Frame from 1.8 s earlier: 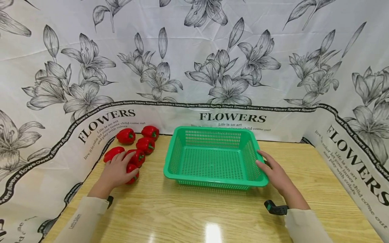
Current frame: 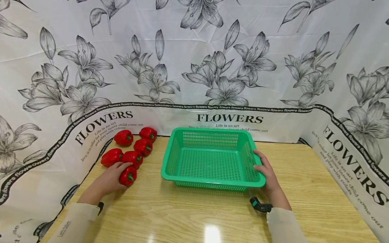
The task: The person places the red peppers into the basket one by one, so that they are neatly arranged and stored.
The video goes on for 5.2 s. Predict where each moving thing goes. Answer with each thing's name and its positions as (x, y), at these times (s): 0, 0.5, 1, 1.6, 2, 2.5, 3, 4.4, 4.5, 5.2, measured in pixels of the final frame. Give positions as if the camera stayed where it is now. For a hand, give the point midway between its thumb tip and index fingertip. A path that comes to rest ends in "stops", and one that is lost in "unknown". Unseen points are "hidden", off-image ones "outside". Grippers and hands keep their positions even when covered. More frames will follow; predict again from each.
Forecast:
red bell pepper: (128, 176) (126, 175) (127, 171) (130, 168) (132, 165) (140, 158) (151, 154) (177, 150) (179, 151) (184, 156)
left hand: (137, 175) (135, 174) (137, 169) (141, 166) (143, 163) (151, 157) (162, 153) (188, 149) (190, 149) (195, 155)

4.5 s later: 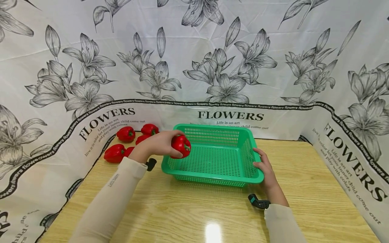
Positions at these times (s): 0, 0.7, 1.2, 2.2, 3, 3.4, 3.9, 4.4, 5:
red bell pepper: (180, 146) (185, 152) (186, 157) (189, 163) (189, 165) (188, 165) (185, 166) stops
left hand: (190, 145) (196, 151) (196, 157) (198, 162) (198, 165) (199, 164) (201, 160) (201, 154) (195, 143)

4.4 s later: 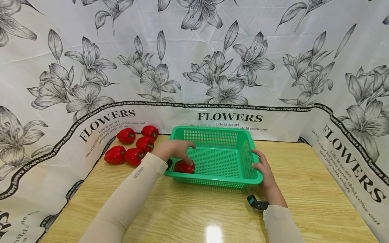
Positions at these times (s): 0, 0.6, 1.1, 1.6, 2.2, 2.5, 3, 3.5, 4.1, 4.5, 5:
left hand: (201, 155) (195, 144) (182, 140) (172, 141) (163, 143) (160, 145) (156, 148) (153, 151) (149, 154) (149, 155) (148, 156)

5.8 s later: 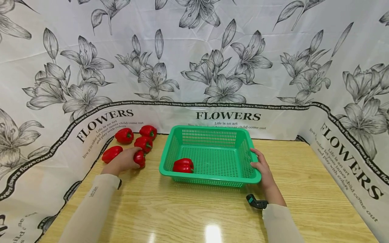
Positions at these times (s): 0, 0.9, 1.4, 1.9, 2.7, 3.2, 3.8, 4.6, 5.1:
red bell pepper: (138, 159) (139, 159) (139, 155) (142, 151) (146, 145) (151, 142) (157, 140) (168, 138) (174, 138)
left hand: (149, 157) (150, 157) (151, 153) (152, 149) (157, 144) (161, 142) (168, 138) (177, 137) (184, 137)

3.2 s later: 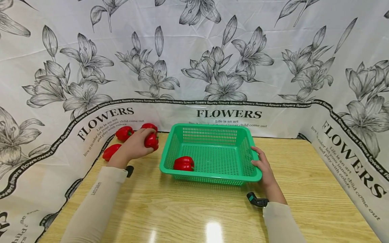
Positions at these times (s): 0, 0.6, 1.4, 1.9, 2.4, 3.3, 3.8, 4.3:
red bell pepper: (151, 140) (157, 138) (168, 136) (174, 136) (180, 136) (189, 140) (191, 142) (191, 144)
left hand: (161, 140) (168, 137) (177, 135) (184, 135) (190, 135) (197, 139) (199, 142) (200, 142)

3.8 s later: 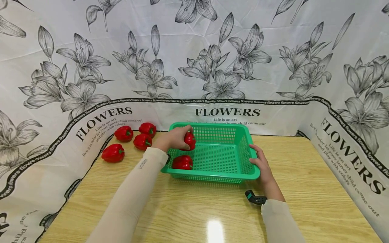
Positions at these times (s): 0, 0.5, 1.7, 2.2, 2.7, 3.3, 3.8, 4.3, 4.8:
red bell pepper: (188, 141) (189, 143) (188, 148) stops
left hand: (197, 141) (198, 141) (196, 146) (197, 147) (196, 147) (197, 140) (195, 137) (177, 134) (162, 137)

